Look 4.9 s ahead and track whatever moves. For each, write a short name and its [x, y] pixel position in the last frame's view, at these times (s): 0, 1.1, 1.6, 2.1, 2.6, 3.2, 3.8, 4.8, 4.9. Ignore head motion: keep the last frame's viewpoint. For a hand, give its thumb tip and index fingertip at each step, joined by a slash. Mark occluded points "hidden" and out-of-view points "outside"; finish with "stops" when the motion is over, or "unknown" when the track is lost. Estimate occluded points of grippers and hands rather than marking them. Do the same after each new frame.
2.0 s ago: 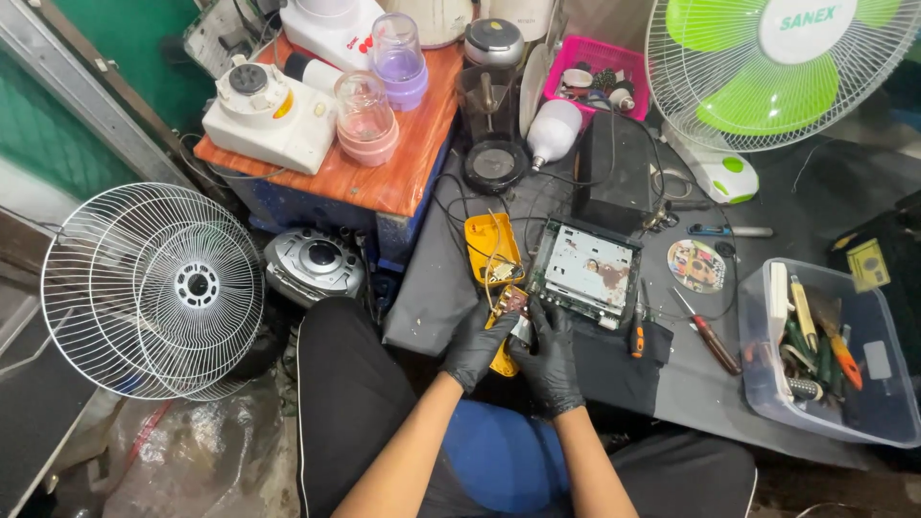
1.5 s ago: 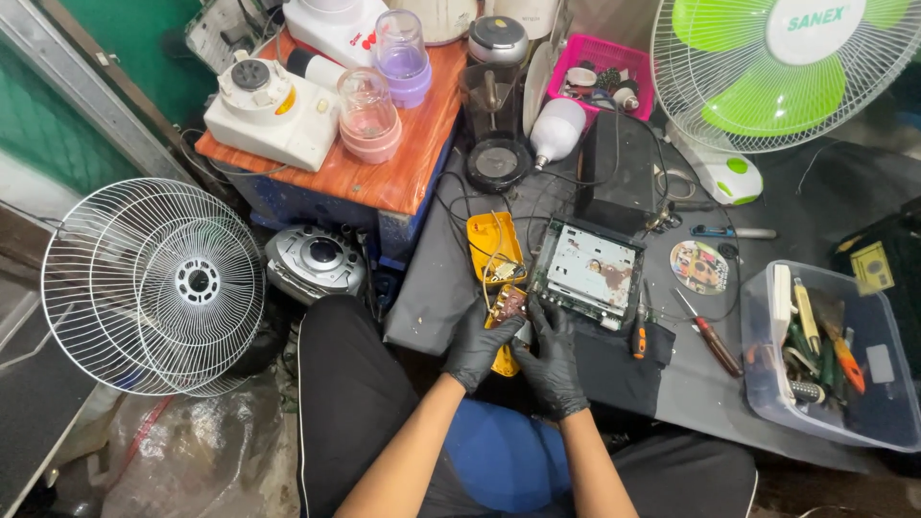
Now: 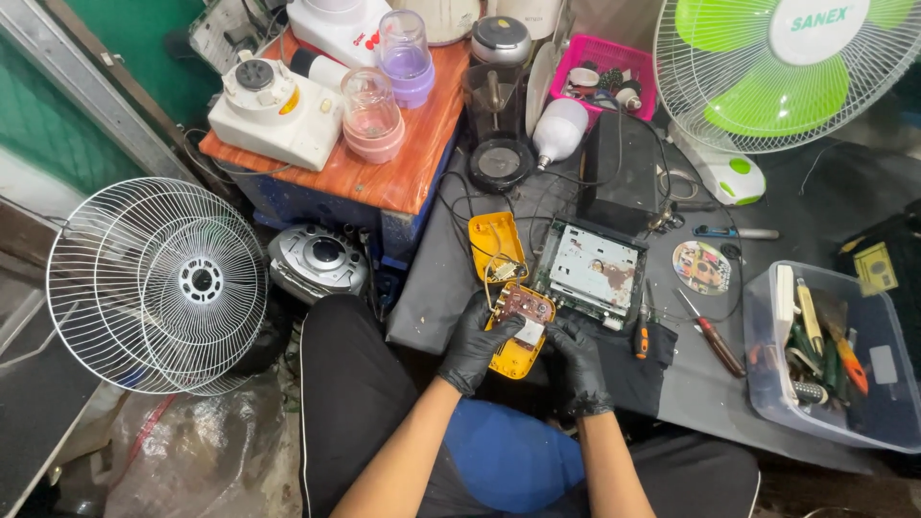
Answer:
left hand: [530, 317]/[521, 297] [538, 318]/[522, 295] [535, 316]/[521, 291] [538, 316]/[521, 291] stops

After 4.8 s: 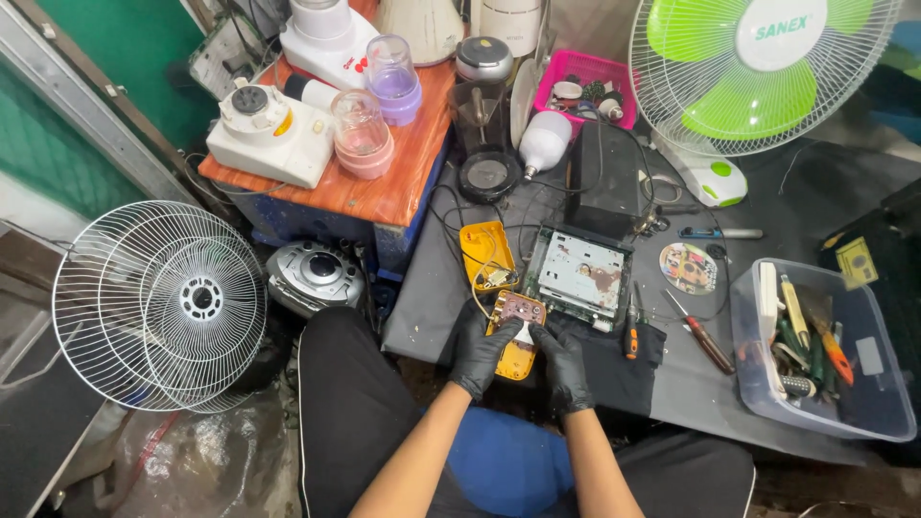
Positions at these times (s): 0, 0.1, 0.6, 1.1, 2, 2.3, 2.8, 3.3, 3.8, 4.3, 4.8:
black cloth: [613, 370] [613, 370] [613, 370] [613, 370] [613, 370] [613, 370] [613, 370] [599, 363] [598, 362] stops
right hand: [524, 324]/[525, 318] [523, 324]/[527, 319] [546, 328]/[547, 316] [656, 342]/[671, 330] [651, 335]/[653, 334] [620, 335]/[622, 333] [601, 336]/[604, 326] [666, 344]/[672, 339] [626, 334]/[627, 335] [655, 344]/[654, 342] [654, 346]/[659, 338]

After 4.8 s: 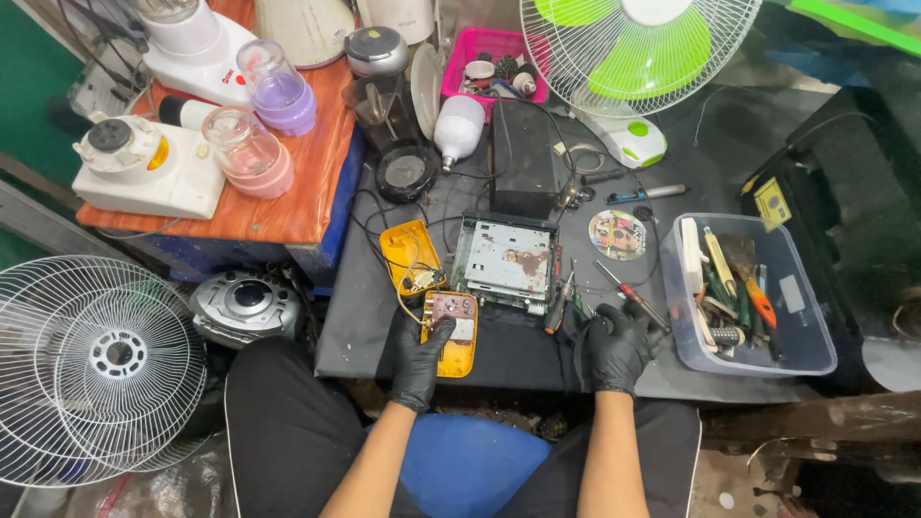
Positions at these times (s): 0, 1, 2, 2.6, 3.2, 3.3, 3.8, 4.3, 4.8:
right hand: [596, 321]/[600, 312] [595, 321]/[595, 316] [595, 312]/[600, 307] [601, 308]/[616, 301] [597, 312]/[604, 303] [596, 317]/[603, 308] stops

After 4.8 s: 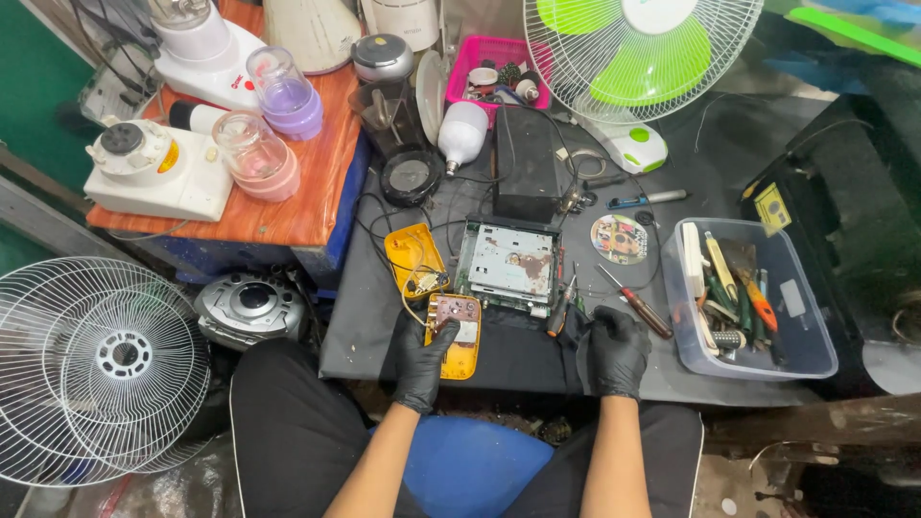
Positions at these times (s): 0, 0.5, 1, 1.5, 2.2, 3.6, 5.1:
right hand: [596, 320]/[599, 312] [596, 317]/[599, 310] [599, 308]/[607, 303] [486, 329]/[488, 316] [484, 323]/[480, 316] stops

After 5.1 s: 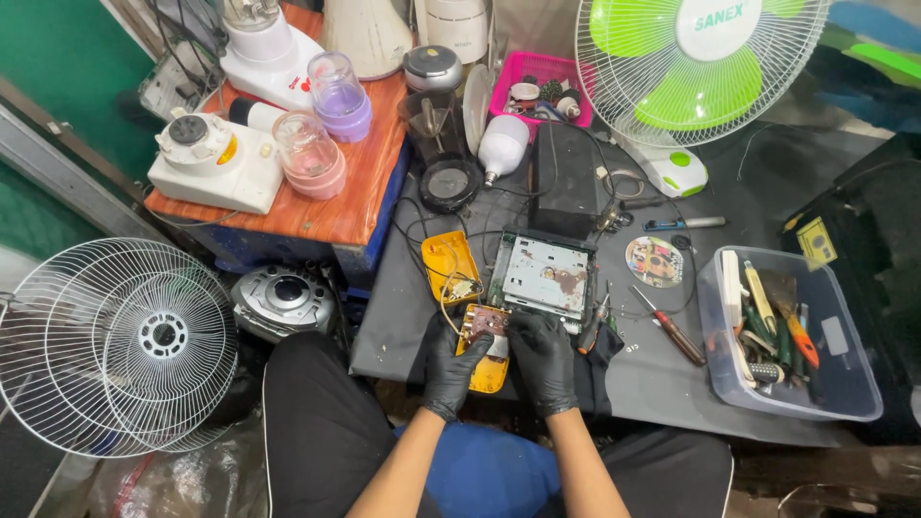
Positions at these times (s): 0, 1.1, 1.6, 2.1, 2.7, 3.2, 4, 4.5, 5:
right hand: [511, 330]/[513, 320] [563, 327]/[565, 317] [517, 343]/[509, 333] [520, 338]/[521, 326] [515, 338]/[514, 329] [515, 334]/[513, 327] [509, 331]/[511, 327] stops

